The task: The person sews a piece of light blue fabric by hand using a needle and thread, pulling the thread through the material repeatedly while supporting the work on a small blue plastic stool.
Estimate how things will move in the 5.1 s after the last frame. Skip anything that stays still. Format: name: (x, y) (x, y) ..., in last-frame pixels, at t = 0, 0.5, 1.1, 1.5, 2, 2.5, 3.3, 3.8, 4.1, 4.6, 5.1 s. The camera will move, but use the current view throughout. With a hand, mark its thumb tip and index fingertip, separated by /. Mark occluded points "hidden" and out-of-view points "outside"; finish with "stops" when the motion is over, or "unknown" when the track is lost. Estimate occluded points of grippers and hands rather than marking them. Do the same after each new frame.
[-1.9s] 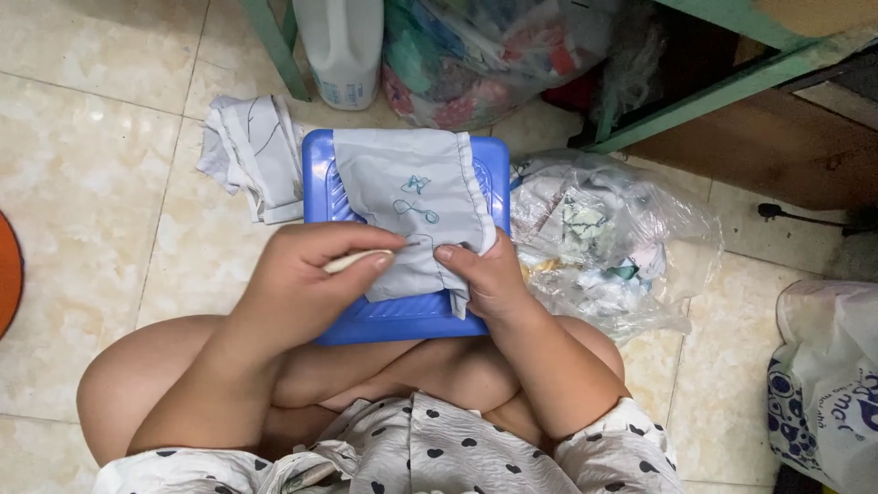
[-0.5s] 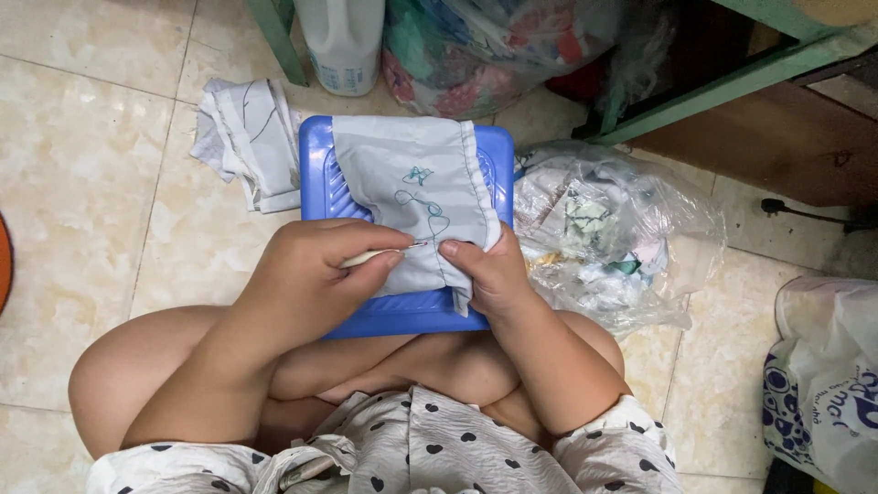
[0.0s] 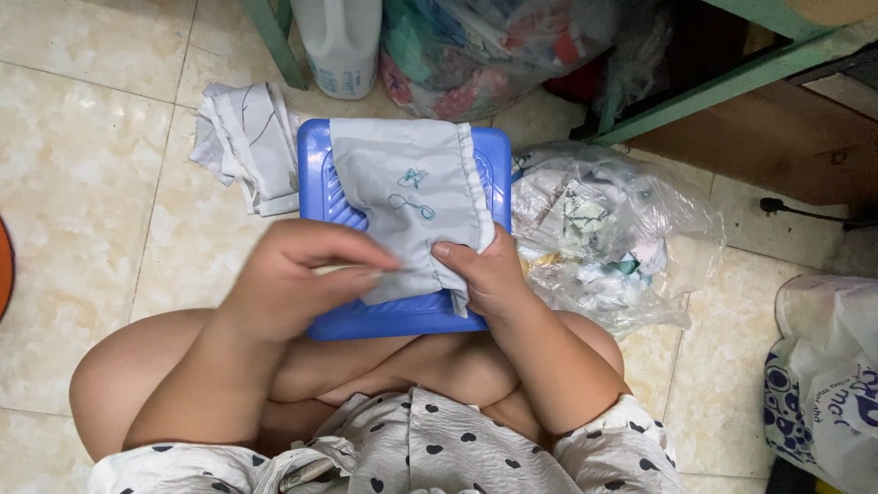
light blue fabric piece: (414, 200) (398, 214) (392, 215) (387, 216) (382, 217) (378, 219) (354, 212) (352, 207) (363, 240) (366, 245) (357, 241)
white-handled seam ripper: (348, 269) (367, 224) (335, 182) (333, 178) (362, 202) (356, 198) (303, 35) hidden hidden hidden hidden
left hand: (380, 274)/(390, 262) (390, 231)/(400, 227) (351, 181)/(355, 185) (350, 178)/(350, 178) (374, 210)/(385, 196) (363, 203)/(371, 199) (342, 55)/(336, 69) unknown
right hand: (431, 248)/(436, 222) (415, 270)/(407, 240) (415, 268)/(403, 244) (412, 273)/(399, 245) (405, 285)/(388, 250) (399, 289)/(382, 269) (375, 277)/(360, 246) (371, 268)/(356, 245) (370, 264)/(359, 253) (369, 266)/(359, 259) (363, 262)/(357, 260)

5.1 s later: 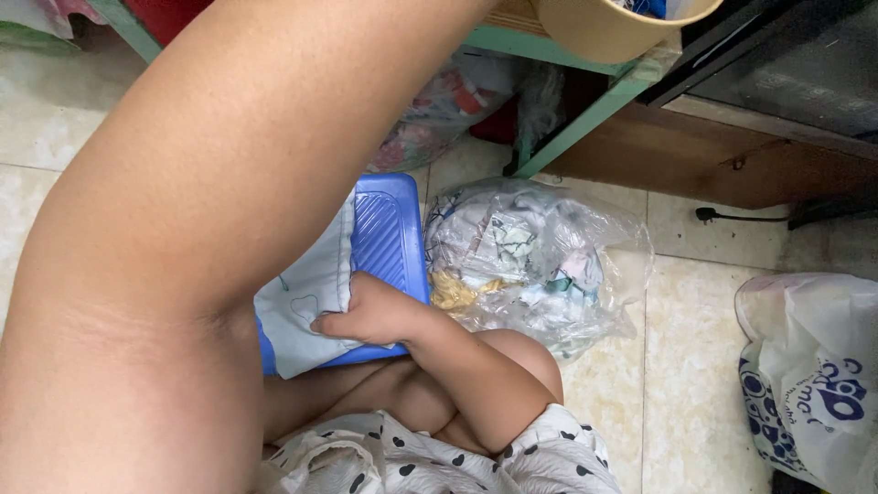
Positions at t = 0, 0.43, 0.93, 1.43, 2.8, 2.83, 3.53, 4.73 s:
light blue fabric piece: (306, 296) (306, 294) (309, 296) (327, 293) (344, 248) stops
right hand: (311, 315)/(308, 313) (311, 313)/(307, 311) (313, 314)/(310, 309) (338, 302)/(333, 277) (370, 300)/(375, 262) (370, 299)/(375, 262) (375, 302)/(377, 258) (376, 310)/(375, 263)

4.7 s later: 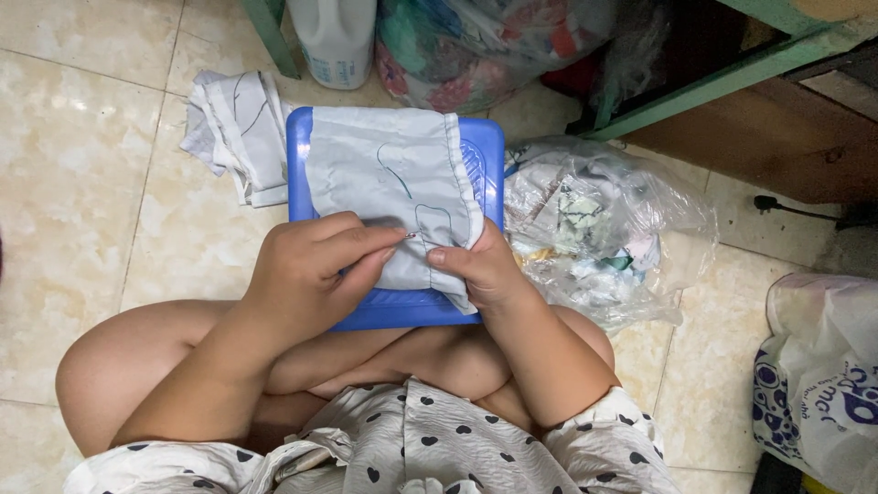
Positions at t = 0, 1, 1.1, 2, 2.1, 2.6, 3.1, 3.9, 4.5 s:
white-handled seam ripper: (398, 240) (393, 235) (393, 235) (357, 249) (342, 233) (378, 243) (372, 242) (382, 241) (383, 241)
left hand: (384, 242)/(408, 233) (376, 238)/(400, 229) (378, 239)/(402, 230) (380, 242)/(395, 231) (347, 236)/(355, 220) (381, 239)/(403, 229) (382, 237)/(404, 229) (381, 239)/(406, 229) (376, 243)/(401, 233)

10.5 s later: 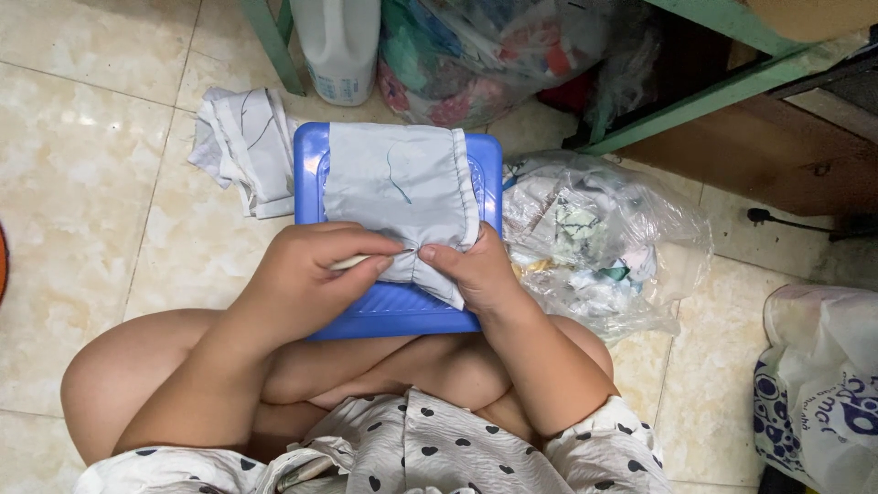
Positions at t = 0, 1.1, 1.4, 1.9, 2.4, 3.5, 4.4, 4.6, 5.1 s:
white-handled seam ripper: (357, 259) (360, 258) (293, 210) (361, 258) (325, 263) (358, 263) (362, 263) (363, 262) (353, 262)
left hand: (384, 253)/(403, 249) (380, 248)/(404, 243) (320, 227)/(323, 203) (376, 252)/(403, 248) (358, 260)/(372, 250) (367, 259)/(391, 255) (373, 260)/(398, 257) stops

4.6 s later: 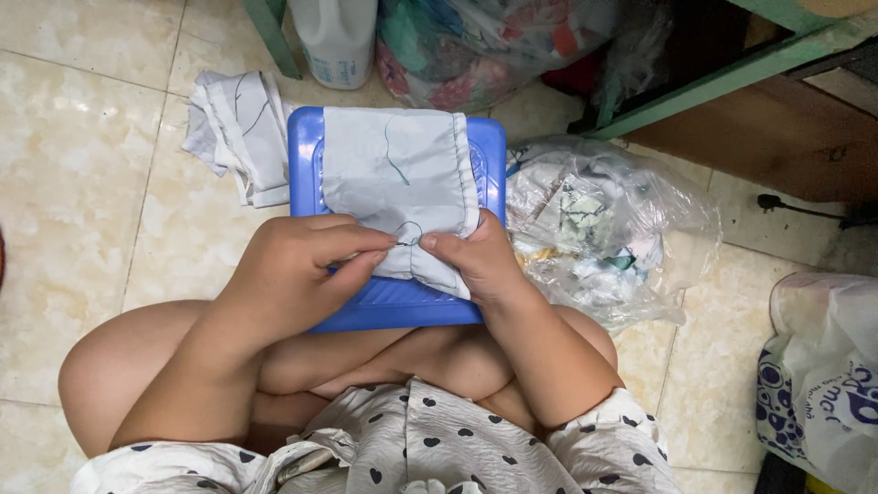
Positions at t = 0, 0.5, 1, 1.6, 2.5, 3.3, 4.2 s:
light blue fabric piece: (399, 189) (397, 191) (380, 205) (372, 202) (362, 187) (366, 184) (371, 174)
white-handled seam ripper: (364, 252) (353, 252) (334, 215) (346, 208) (304, 162) (322, 191) (342, 215)
left hand: (375, 248)/(399, 246) (379, 246)/(401, 246) (354, 219)/(366, 199) (376, 207)/(383, 193) (328, 176)/(340, 184) (355, 198)/(365, 207) (369, 214)/(368, 228)
right hand: (418, 239)/(422, 217) (414, 245)/(417, 221) (403, 278)/(392, 244) (388, 275)/(399, 259) (391, 240)/(397, 231) (424, 209)/(417, 207) (416, 214)/(413, 211)

